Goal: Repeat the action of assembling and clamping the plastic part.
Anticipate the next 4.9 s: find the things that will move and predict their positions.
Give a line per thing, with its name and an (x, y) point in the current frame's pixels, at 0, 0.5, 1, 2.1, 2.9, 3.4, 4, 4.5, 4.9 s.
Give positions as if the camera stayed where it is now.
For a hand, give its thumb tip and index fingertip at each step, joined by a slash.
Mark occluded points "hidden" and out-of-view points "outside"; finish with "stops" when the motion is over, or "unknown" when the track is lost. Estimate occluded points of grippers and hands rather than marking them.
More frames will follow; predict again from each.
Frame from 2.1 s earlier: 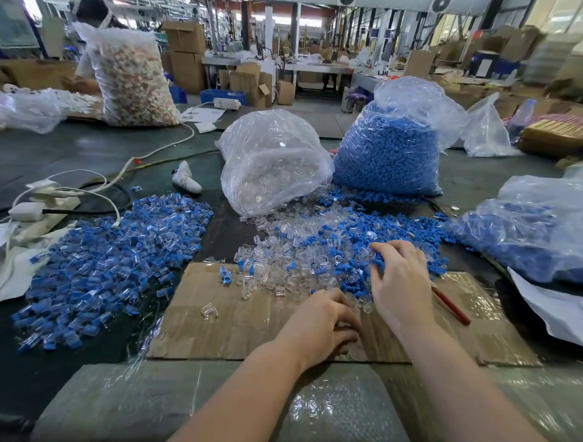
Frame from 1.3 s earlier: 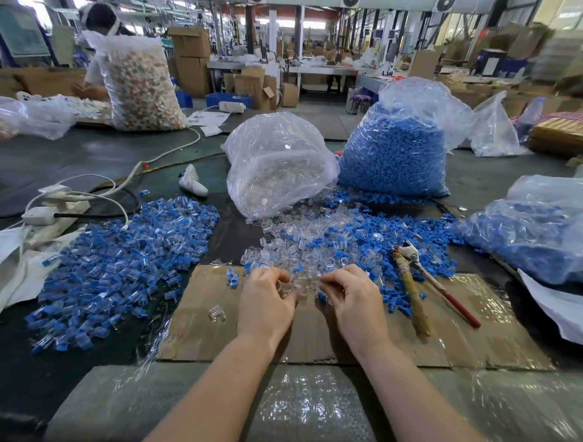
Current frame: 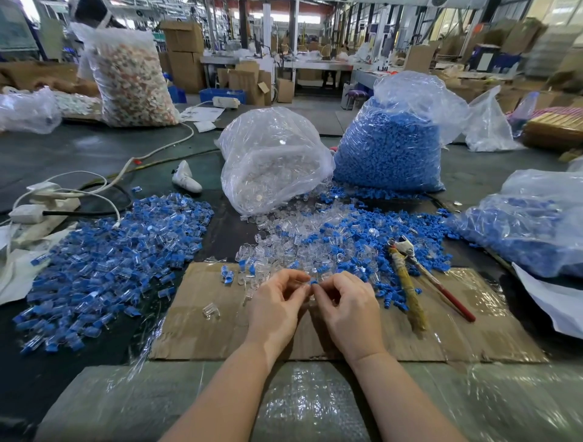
pliers with red and taped handles: (414, 273) (414, 273) (414, 273) (340, 270) (330, 279) (338, 277) (402, 273) (399, 268) (410, 274)
clear plastic housing: (307, 283) (306, 282) (306, 280) (295, 249) (290, 253) (284, 254) hidden hidden hidden
small blue plastic insert: (313, 282) (312, 283) (310, 280) (298, 248) (294, 254) hidden hidden hidden hidden
left hand: (309, 286)/(312, 278) (306, 283)/(311, 276) (306, 279)/(309, 275) (293, 247)/(295, 245) (286, 250)/(289, 249) (281, 250)/(284, 249) (240, 251)/(239, 237) (309, 282)/(309, 274) (313, 288)/(313, 278)
right hand: (312, 286)/(319, 295) (312, 288)/(307, 275) (354, 267)/(361, 249) (340, 293)/(341, 290) (334, 302)/(326, 299) (330, 298)/(320, 274) (390, 275)/(413, 258) (378, 268)/(392, 247) (340, 282)/(336, 278)

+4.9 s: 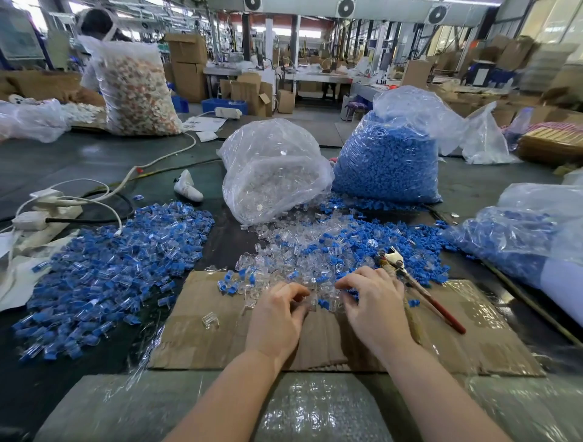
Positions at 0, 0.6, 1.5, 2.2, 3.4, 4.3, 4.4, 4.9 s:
pliers with red and taped handles: (412, 283) (412, 283) (412, 283) (412, 283) (412, 283) (412, 283) (412, 283) (400, 284)
left hand: (311, 298)/(312, 287) (312, 296)/(315, 284) (312, 299)/(313, 296) (311, 302)/(316, 290) (301, 293)/(307, 291) (305, 299)/(314, 292) (305, 297)/(313, 286) (302, 291)/(309, 284)
right hand: (339, 291)/(334, 287) (327, 296)/(324, 298) (326, 300)/(324, 296) (309, 305)/(313, 295) (319, 295)/(325, 304) (310, 301)/(318, 308) (313, 296)/(320, 299) (389, 290)/(422, 275)

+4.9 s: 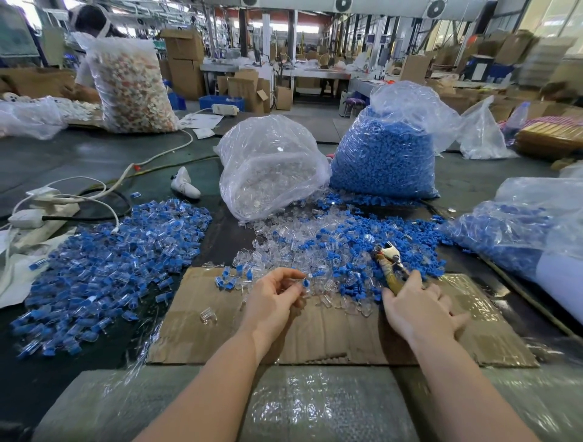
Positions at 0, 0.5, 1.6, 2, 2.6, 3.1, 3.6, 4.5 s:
pliers with red and taped handles: (396, 278) (340, 273) (324, 288) (326, 289) (325, 291) (397, 275) (403, 280) (411, 280)
clear plastic housing: (302, 283) (293, 269) (286, 259) (286, 260) (284, 264) hidden hidden hidden
small blue plastic insert: (306, 283) (297, 268) (290, 261) (290, 262) hidden hidden hidden hidden
left hand: (299, 286)/(306, 279) (291, 270)/(297, 263) (280, 263)/(283, 258) (282, 265)/(285, 260) (280, 265)/(283, 260) (213, 255)/(219, 251) (270, 264)/(272, 257) (328, 295)/(328, 285)
right hand: (386, 284)/(418, 269) (336, 281)/(344, 299) (327, 315)/(324, 311) (327, 313)/(316, 308) (320, 311)/(308, 298) (383, 278)/(410, 260) (389, 280)/(416, 269) (352, 271)/(354, 268)

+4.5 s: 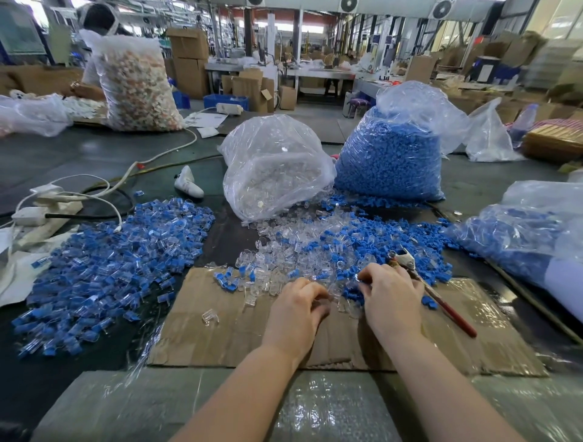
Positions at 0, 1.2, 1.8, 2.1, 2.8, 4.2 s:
pliers with red and taped handles: (424, 287) (424, 287) (424, 287) (424, 287) (406, 278) (342, 295)
clear plastic housing: hidden (309, 292) (312, 293) (311, 291) (307, 288) (296, 266)
small blue plastic insert: hidden (322, 288) (317, 292) (316, 292) (313, 289) (300, 265)
left hand: (332, 299)/(332, 288) (308, 291)/(314, 285) (313, 293)/(315, 289) (311, 291)/(314, 285) (304, 290)/(315, 282) (294, 268)/(298, 262)
right hand: (358, 275)/(359, 272) (326, 288)/(327, 290) (319, 295)/(323, 303) (333, 286)/(334, 284) (396, 288)/(421, 283) (348, 319)/(339, 315)

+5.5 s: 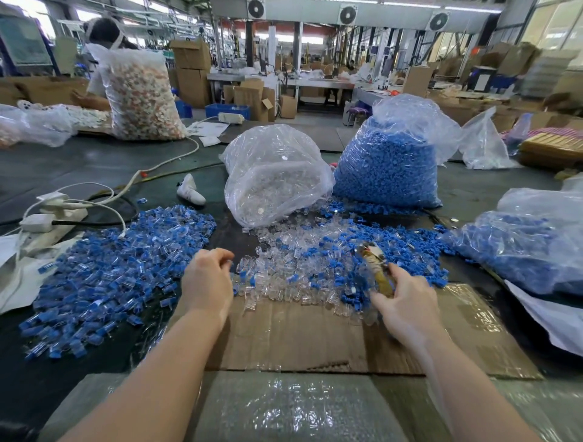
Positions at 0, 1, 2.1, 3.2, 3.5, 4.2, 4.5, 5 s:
pliers with red and taped handles: (382, 278) (397, 282) (410, 291) stops
left hand: (224, 257)/(228, 250) (302, 290)/(301, 277) (300, 291)/(300, 267) (305, 296)/(308, 288) stops
right hand: (370, 287)/(386, 263) (381, 280)/(393, 261) (336, 278)/(341, 281) (315, 300)/(315, 296) (313, 302)/(315, 301) (311, 303)/(309, 291) (309, 303)/(313, 305) (307, 302)/(307, 293)

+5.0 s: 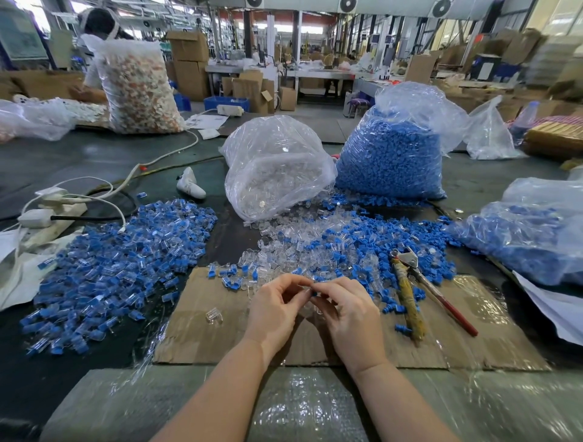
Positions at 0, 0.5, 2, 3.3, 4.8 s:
pliers with red and taped handles: (416, 283) (416, 283) (336, 293) (400, 271) (467, 316)
clear plastic housing: (309, 291) (311, 290) (294, 266) hidden hidden
small blue plastic insert: (313, 293) hidden (298, 266) hidden hidden
left hand: (309, 291)/(315, 283) (310, 289)/(316, 282) (292, 265)/(295, 260) (206, 260)/(214, 250) (406, 358)/(414, 347)
right hand: (311, 296)/(312, 287) (310, 297)/(312, 287) (341, 318)/(337, 315) (393, 288)/(406, 265) (394, 277)/(392, 255)

